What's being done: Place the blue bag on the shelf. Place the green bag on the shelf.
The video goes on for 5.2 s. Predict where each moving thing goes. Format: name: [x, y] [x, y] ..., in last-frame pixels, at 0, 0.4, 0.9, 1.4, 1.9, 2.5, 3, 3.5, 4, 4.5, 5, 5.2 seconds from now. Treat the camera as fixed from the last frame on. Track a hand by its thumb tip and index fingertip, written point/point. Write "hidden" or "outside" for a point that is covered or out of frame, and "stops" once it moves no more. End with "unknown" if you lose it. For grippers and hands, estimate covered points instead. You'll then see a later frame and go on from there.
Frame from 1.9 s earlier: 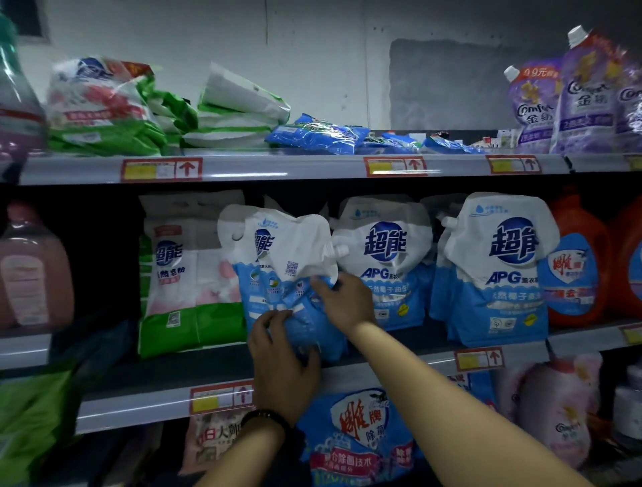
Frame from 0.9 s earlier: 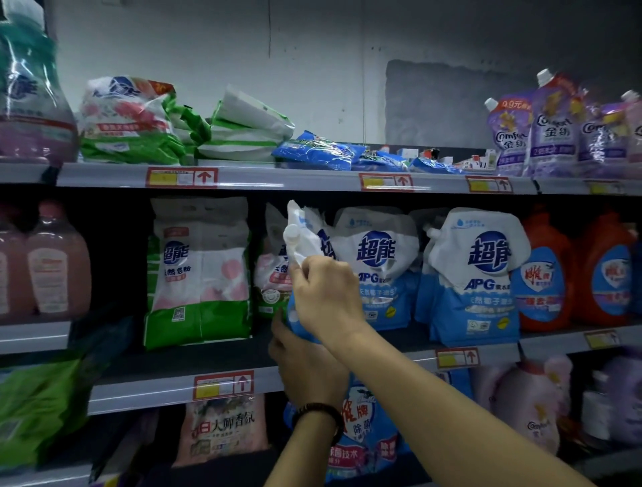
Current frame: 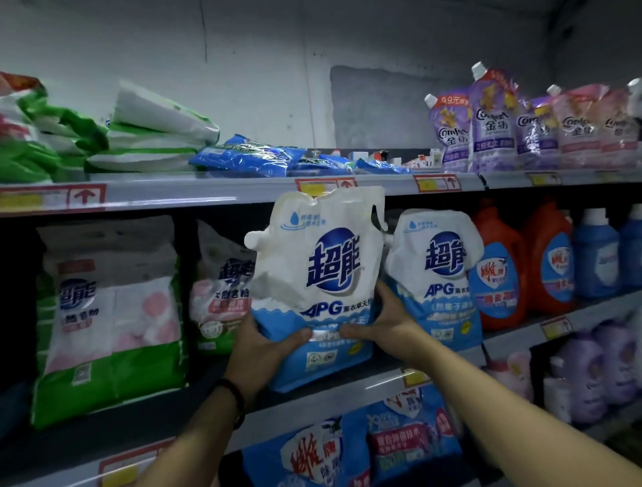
blue and white APG detergent pouch: [317, 286] [334, 298] stops
white, pink and green soap powder bag: [110, 321] [110, 321] [110, 321] [110, 321] [116, 312] [126, 317] [129, 302] [125, 298] [109, 338] [113, 330] [103, 330] [106, 330]
left hand: [306, 340]/[288, 313] [323, 333]/[318, 324] [326, 332]/[309, 324] [137, 385]/[127, 387] [121, 408]/[102, 383] [120, 407]/[104, 375] [153, 351]/[117, 361] [127, 358]/[101, 354] [34, 397]/[51, 373] [27, 364]/[35, 362] [83, 394]/[32, 374] [81, 385]/[30, 373]
right hand: [338, 332]/[354, 284] [354, 333]/[372, 300] [350, 332]/[378, 300] [271, 381]/[282, 380] [165, 364]/[179, 352] [128, 383]/[161, 348] [128, 390]/[161, 361] [110, 437]/[129, 392] [101, 396]/[153, 347] [127, 378]/[150, 355] [127, 398]/[157, 358] [128, 395]/[160, 353]

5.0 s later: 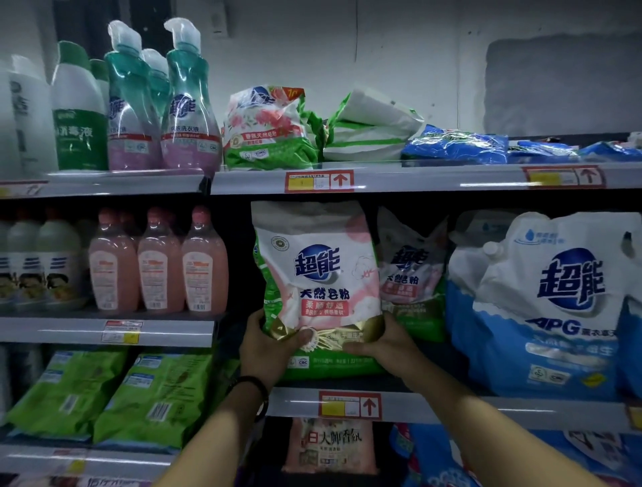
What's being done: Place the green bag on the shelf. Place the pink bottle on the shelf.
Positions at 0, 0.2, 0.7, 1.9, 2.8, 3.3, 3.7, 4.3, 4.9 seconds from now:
left hand: [313, 335]/[276, 312] [312, 328]/[273, 310] [315, 355]/[283, 304] [263, 477]/[260, 458] unknown
right hand: [343, 347]/[358, 321] [342, 345]/[358, 318] [345, 350]/[358, 319] [298, 446]/[297, 434] [196, 290]/[243, 258] [202, 296]/[217, 281] [206, 282]/[219, 268] [182, 277]/[233, 274] [197, 269]/[233, 274]

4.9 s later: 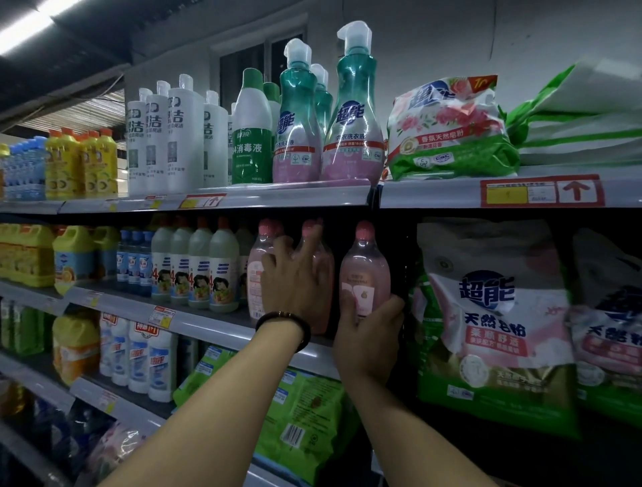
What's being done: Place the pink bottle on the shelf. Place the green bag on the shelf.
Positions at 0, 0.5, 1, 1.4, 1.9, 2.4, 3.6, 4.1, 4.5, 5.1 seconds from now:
left hand: [325, 261]/[319, 229] [322, 270]/[302, 237] [325, 244]/[313, 248] [323, 241]/[309, 247] [281, 246]/[273, 230] [287, 292]/[279, 254] [253, 280]/[257, 270] [263, 283]/[260, 279] [256, 364]/[248, 350] outside/[291, 434]
right hand: [349, 290]/[384, 300] [350, 292]/[385, 302] [350, 291]/[383, 300] [350, 291]/[383, 301] [342, 292]/[376, 302] [345, 293]/[378, 301] [343, 298]/[375, 304] [342, 297]/[370, 305] [354, 382]/[377, 367] [299, 463]/[314, 465]

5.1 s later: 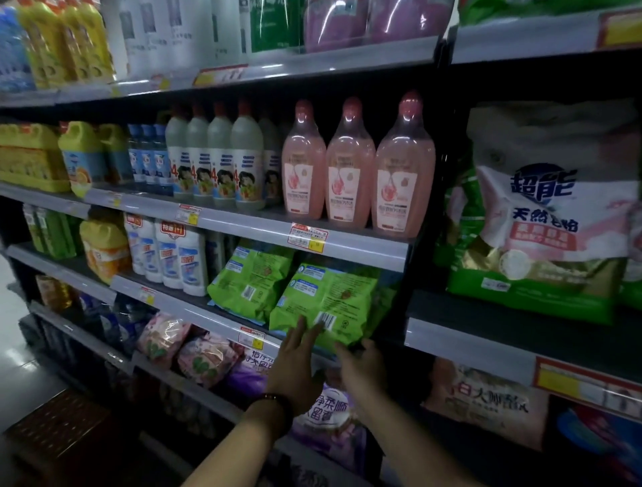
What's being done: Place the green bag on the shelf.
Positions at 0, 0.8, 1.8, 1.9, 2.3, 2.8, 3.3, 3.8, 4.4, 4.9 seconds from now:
green Liby soap powder bag: [326, 304] [316, 307] [308, 363] [312, 360] [320, 344] [324, 305] [337, 300] stops
green Liby soap powder bag: [251, 281] [251, 281] [251, 281] [251, 281] [251, 281] [251, 281] [251, 281] [251, 281] [251, 281] [237, 279]
left hand: [320, 369]/[324, 320] [296, 364]/[302, 307] [260, 383]/[239, 361] [267, 379]/[234, 360] [335, 436]/[298, 364] [338, 351]/[322, 310] [359, 353]/[346, 307] [323, 372]/[305, 333] [279, 342]/[258, 306] [258, 341]/[241, 304]
right hand: [332, 342]/[344, 344] [317, 332]/[322, 331] [334, 374]/[326, 363] [333, 367]/[330, 354] [333, 336]/[348, 323] [344, 306]/[359, 292] [352, 315]/[377, 288] [353, 337]/[378, 313] [257, 304]/[276, 296] [257, 292]/[261, 304]

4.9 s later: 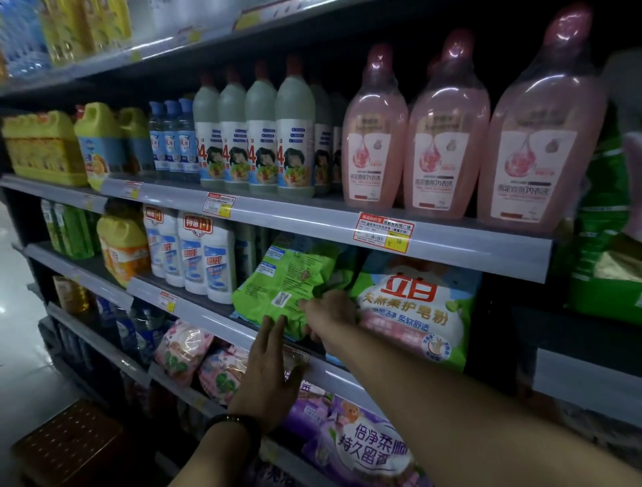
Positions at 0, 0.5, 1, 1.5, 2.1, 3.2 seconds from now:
green Liby soap powder bag: [284, 286] [277, 303] [257, 362] [243, 382] [292, 302] [299, 290]
left hand: [301, 364]/[280, 316] [275, 342]/[275, 293] [219, 373]/[187, 371] [170, 395]/[169, 394] [309, 365]/[282, 316] [314, 361]/[295, 326]
right hand: [299, 301]/[303, 317] [301, 291]/[304, 316] [290, 388]/[296, 395] [269, 413]/[277, 381] [310, 293]/[322, 275] [321, 329]/[324, 302]

